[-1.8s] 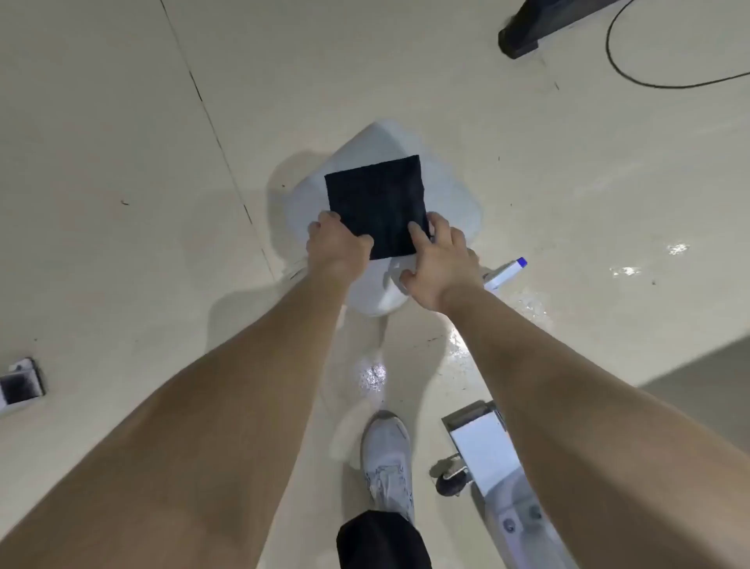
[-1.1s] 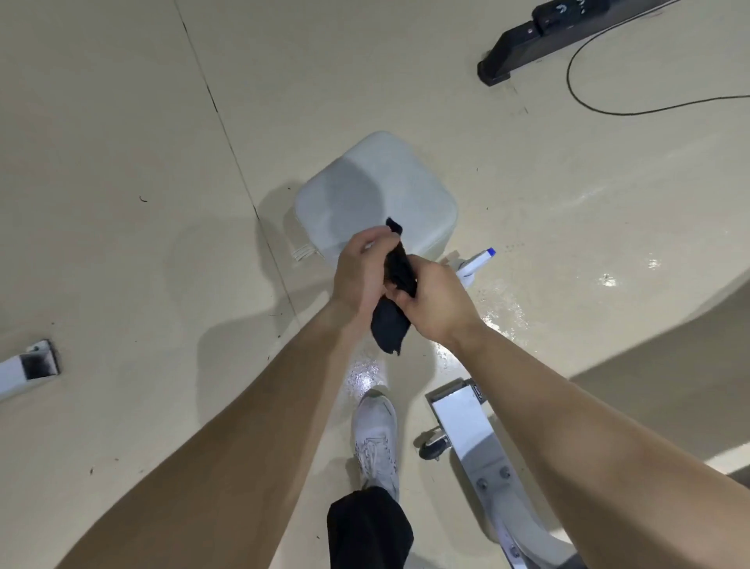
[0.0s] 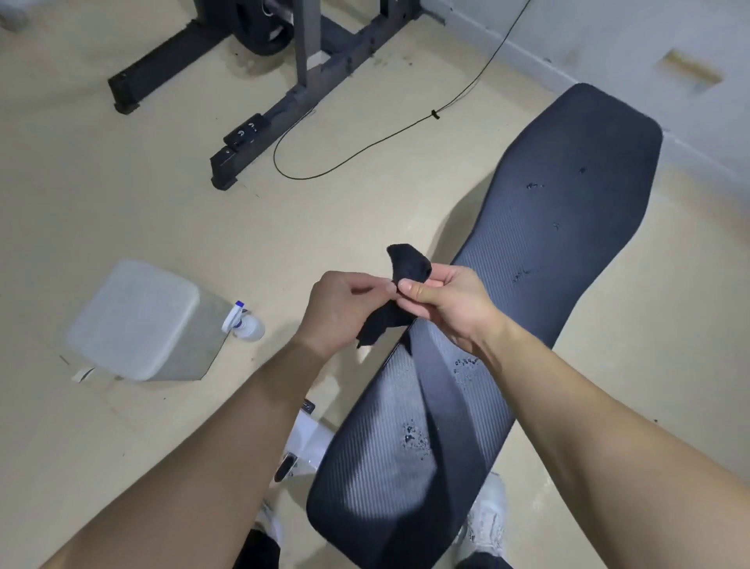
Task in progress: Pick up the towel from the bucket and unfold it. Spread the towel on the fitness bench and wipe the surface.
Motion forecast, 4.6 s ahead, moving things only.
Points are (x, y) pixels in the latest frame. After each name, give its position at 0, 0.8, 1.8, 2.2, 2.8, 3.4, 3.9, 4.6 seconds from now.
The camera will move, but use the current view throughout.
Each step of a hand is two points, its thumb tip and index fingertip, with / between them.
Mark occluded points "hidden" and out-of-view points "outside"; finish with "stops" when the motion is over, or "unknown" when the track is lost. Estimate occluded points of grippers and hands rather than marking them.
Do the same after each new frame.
black towel: (396, 291) (460, 436) (437, 422) (409, 465) (477, 348) (379, 498) (399, 477) (497, 324)
left hand: (391, 286)/(397, 287) (458, 416)/(440, 399) (373, 452)/(374, 429) (390, 460)/(397, 416) (467, 345)/(471, 314) (360, 504)/(376, 471) (390, 477)/(406, 445) (492, 325)/(507, 303)
right hand: (400, 289)/(397, 282) (516, 468)/(528, 496) (462, 501)/(460, 505) (410, 484)/(435, 450) (482, 367)/(506, 345) (374, 520)/(399, 489) (403, 489)/(426, 461) (501, 335)/(521, 317)

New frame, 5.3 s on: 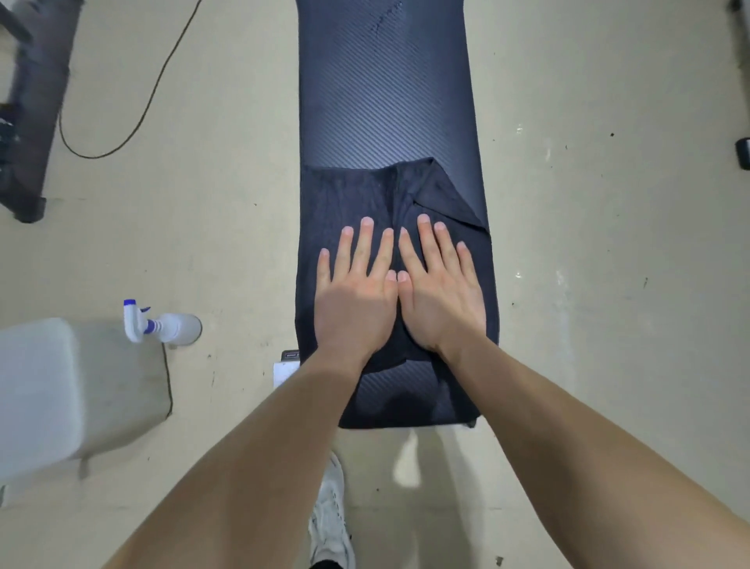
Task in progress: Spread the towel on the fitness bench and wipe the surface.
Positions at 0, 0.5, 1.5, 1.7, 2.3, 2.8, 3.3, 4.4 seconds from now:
black towel: (396, 264) (410, 353) (376, 14) outside outside (405, 62) (368, 181) outside
left hand: (386, 274)/(380, 235) (399, 367)/(388, 323) (369, 23)/outside outside outside (414, 61)/(380, 43) (363, 187)/(321, 186) outside
right hand: (407, 273)/(411, 230) (425, 367)/(420, 320) (390, 19)/outside outside outside (420, 50)/(395, 25) (371, 168)/(334, 151) outside

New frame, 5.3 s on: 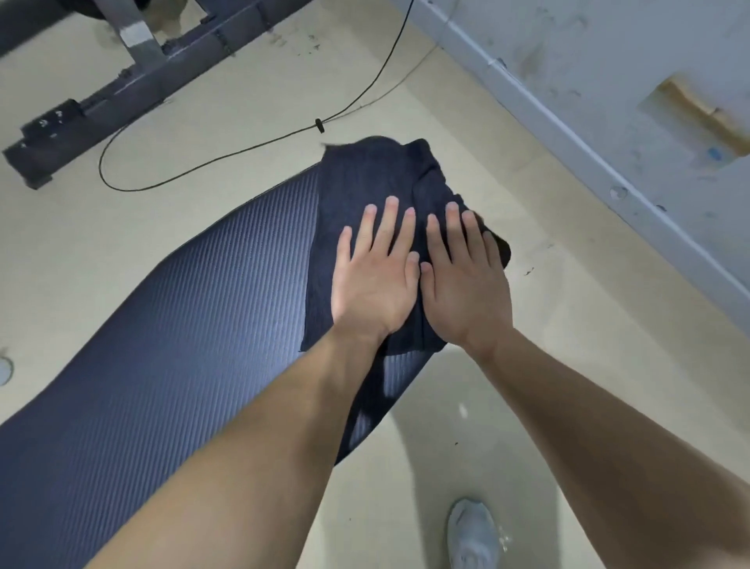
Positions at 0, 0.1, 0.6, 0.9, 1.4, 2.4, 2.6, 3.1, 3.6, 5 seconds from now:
black towel: (401, 246) (399, 262) (242, 416) (217, 430) (380, 304) (352, 186) (315, 199) (336, 192) (416, 209) (445, 266)
left hand: (407, 252)/(400, 208) (403, 275)/(397, 232) (233, 444)/(235, 393) (203, 465)/(201, 412) (373, 318)/(376, 273) (332, 146)/(323, 167) (288, 167)/(284, 191) (310, 152)/(308, 177) (430, 168)/(417, 175) (468, 252)/(495, 228)
right hand: (429, 263)/(438, 222) (425, 286)/(431, 245) (259, 436)/(278, 382) (234, 459)/(247, 402) (412, 329)/(432, 284) (374, 135)/(387, 148) (325, 149)/(343, 167) (342, 145)/(353, 149) (454, 188)/(457, 215) (497, 257)/(476, 255)

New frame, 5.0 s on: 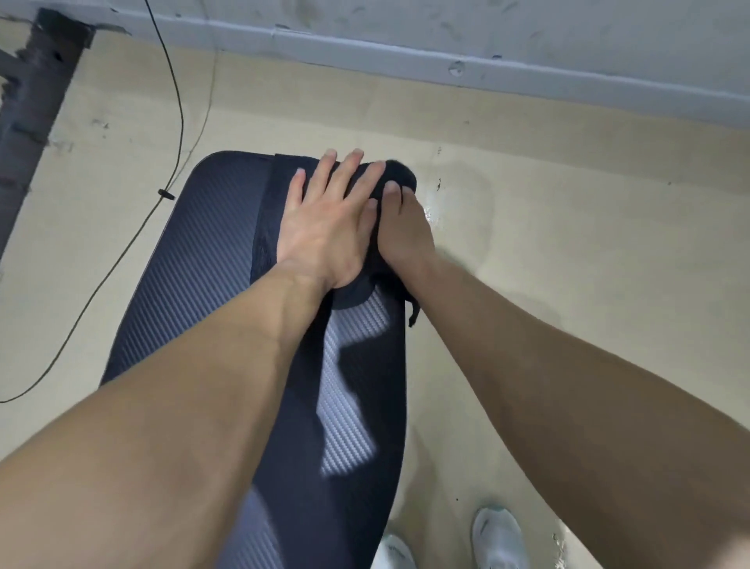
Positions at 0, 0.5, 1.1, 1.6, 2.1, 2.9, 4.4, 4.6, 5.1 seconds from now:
black towel: (357, 229) (355, 246) (336, 481) outside (344, 452) (356, 276) outside outside (314, 515)
left hand: (365, 201)/(372, 163) (372, 230)/(372, 181) (357, 511)/(359, 450) outside (365, 465)/(385, 408) (375, 277)/(379, 226) outside outside (340, 537)/(365, 478)
right hand: (393, 188)/(377, 200) (396, 226)/(397, 208) (389, 488)/(391, 441) outside/(361, 565) (397, 450)/(401, 406) (402, 273)/(405, 260) outside outside (378, 514)/(387, 470)

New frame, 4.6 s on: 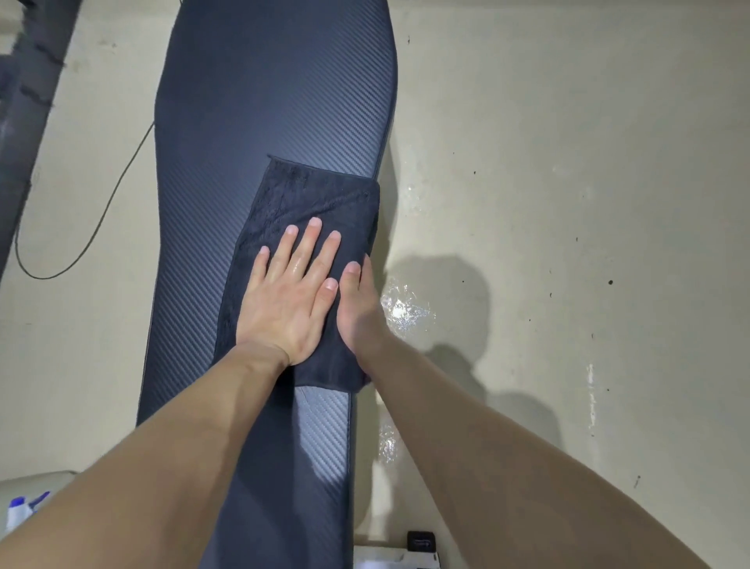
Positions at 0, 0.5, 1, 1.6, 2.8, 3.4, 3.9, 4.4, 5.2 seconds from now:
black towel: (311, 272) (338, 137) (343, 104) (284, 468) (320, 229) (301, 419) outside outside (304, 439)
left hand: (326, 278)/(326, 232) (358, 118)/(371, 83) (359, 98)/(357, 62) (297, 488)/(290, 432) (329, 222)/(334, 181) (319, 447)/(320, 391) outside outside (318, 469)/(328, 412)
right hand: (352, 260)/(363, 252) (386, 122)/(391, 134) (385, 89)/(385, 100) (331, 465)/(336, 422) (356, 202)/(345, 232) (337, 422)/(334, 405) outside outside (345, 444)/(340, 431)

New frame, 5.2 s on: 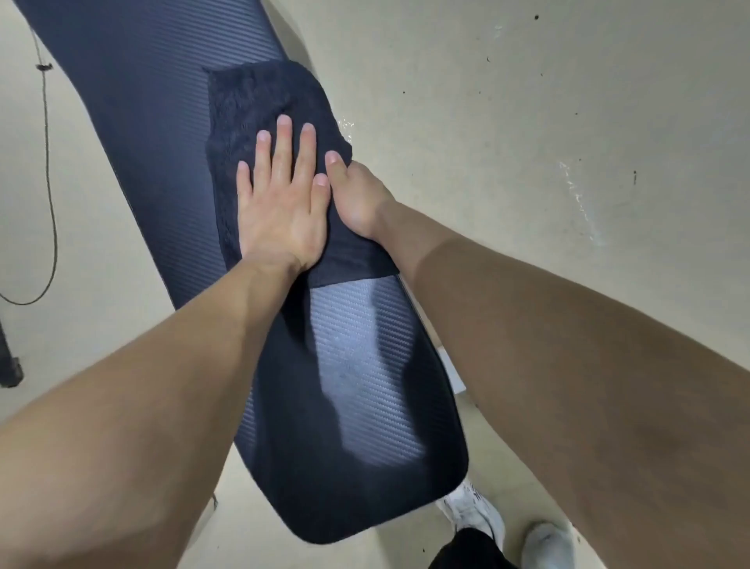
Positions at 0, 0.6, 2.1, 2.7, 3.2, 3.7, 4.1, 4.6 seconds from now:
black towel: (295, 176) (395, 391) (396, 418) (413, 432) (347, 472) (314, 540) (299, 487) (261, 453)
left hand: (314, 175)/(300, 130) (418, 405)/(400, 352) (434, 435)/(461, 395) (460, 449)/(474, 408) (340, 513)/(360, 467) (343, 546)/(320, 513) (315, 531)/(330, 493) (259, 473)/(283, 455)
right hand: (331, 154)/(333, 185) (436, 367)/(426, 358) (459, 432)/(467, 419) (485, 444)/(455, 409) (380, 503)/(369, 469) outside (336, 543)/(314, 479) (281, 500)/(257, 440)

